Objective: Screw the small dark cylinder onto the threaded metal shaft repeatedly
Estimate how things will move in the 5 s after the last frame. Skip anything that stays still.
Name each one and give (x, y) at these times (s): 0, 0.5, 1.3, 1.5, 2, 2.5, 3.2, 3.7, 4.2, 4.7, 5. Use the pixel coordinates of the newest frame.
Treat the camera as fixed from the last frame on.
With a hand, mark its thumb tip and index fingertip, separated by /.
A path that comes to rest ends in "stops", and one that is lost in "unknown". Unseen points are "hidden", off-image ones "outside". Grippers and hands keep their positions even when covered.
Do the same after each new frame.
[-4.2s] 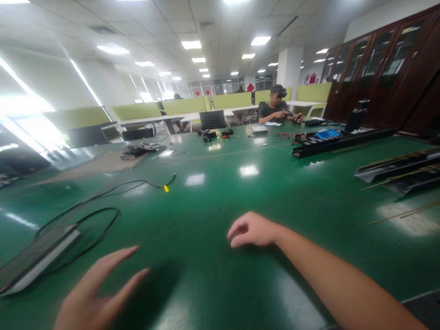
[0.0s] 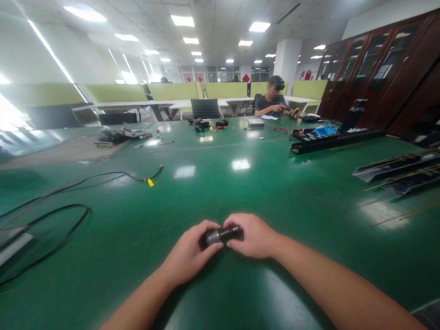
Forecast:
right hand: (230, 243)/(225, 233) (230, 243)/(225, 235) (230, 244)/(226, 238) (230, 242)/(225, 238) (230, 241)/(227, 238) (231, 243)/(229, 240) (232, 242)/(231, 240) (232, 243)/(232, 240) (232, 241)/(232, 238) stops

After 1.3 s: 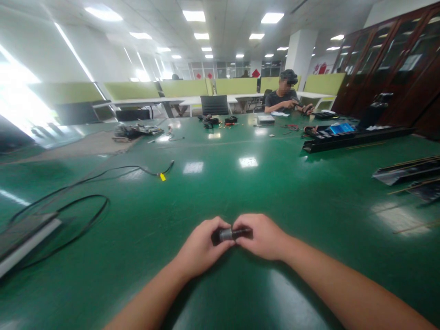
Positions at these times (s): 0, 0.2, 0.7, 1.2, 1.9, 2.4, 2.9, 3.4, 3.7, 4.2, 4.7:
right hand: (240, 240)/(235, 235) (240, 238)/(234, 234) (239, 238)/(236, 235) (240, 239)/(238, 236) (241, 239)/(240, 236) (241, 240)/(241, 237) (241, 238)/(242, 235) (242, 237)/(242, 234) (243, 235)/(242, 233) stops

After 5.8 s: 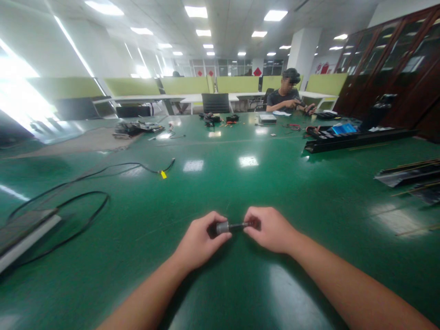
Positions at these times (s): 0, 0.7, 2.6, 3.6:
small dark cylinder: (250, 224) (251, 221) (238, 251) hidden
left hand: (229, 234)/(227, 226) (227, 229)/(223, 223) (196, 281)/(204, 255) unknown
right hand: (247, 230)/(247, 228) (248, 227)/(248, 225) (241, 267)/(233, 252) (242, 269)/(228, 254)

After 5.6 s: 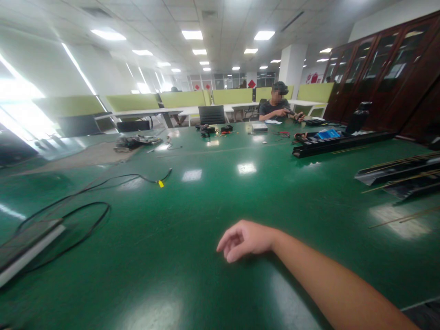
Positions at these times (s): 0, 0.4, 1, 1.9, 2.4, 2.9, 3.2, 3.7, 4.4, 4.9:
threaded metal shaft with silver collar: hidden (134, 238) (213, 233) (218, 234) stops
small dark cylinder: hidden (124, 228) (231, 221) (237, 229) stops
right hand: (229, 266)/(218, 253) (229, 256)/(221, 244) (234, 234)/(228, 216) (231, 237)/(226, 233) (231, 239)/(228, 236) (232, 238)/(230, 237) stops

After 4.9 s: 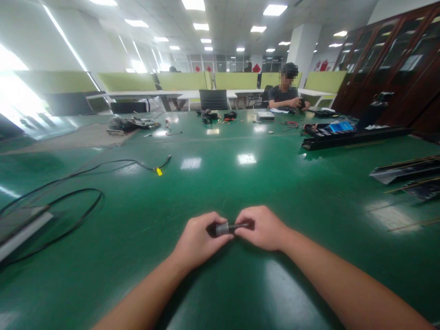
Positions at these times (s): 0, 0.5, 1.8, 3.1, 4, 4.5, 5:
threaded metal shaft with silver collar: (222, 229) (221, 228) (220, 226) (218, 225) (217, 223) (216, 224) (211, 217)
small dark cylinder: (245, 225) (245, 223) (246, 222) (246, 220) (246, 218) (246, 219) (247, 214)
left hand: (230, 236)/(226, 228) (228, 234)/(225, 227) (227, 234)/(223, 226) (225, 231)/(221, 223) (224, 230)/(220, 222) (224, 230)/(220, 222) (221, 221)/(216, 213)
right hand: (237, 232)/(238, 230) (238, 231)/(239, 228) (239, 230)/(239, 227) (240, 227)/(241, 225) (242, 225)/(242, 223) (243, 225)/(242, 223) (243, 220)/(243, 218)

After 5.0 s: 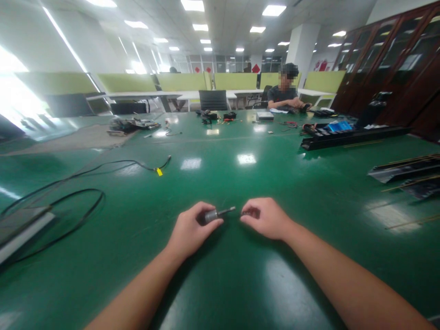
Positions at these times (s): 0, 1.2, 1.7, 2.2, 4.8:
small dark cylinder: (247, 214) (244, 209) (243, 212) (241, 237) hidden
right hand: (243, 219)/(243, 217) (239, 216)/(240, 214) (238, 220)/(239, 218) (244, 250)/(237, 237) (237, 235)/(232, 219)

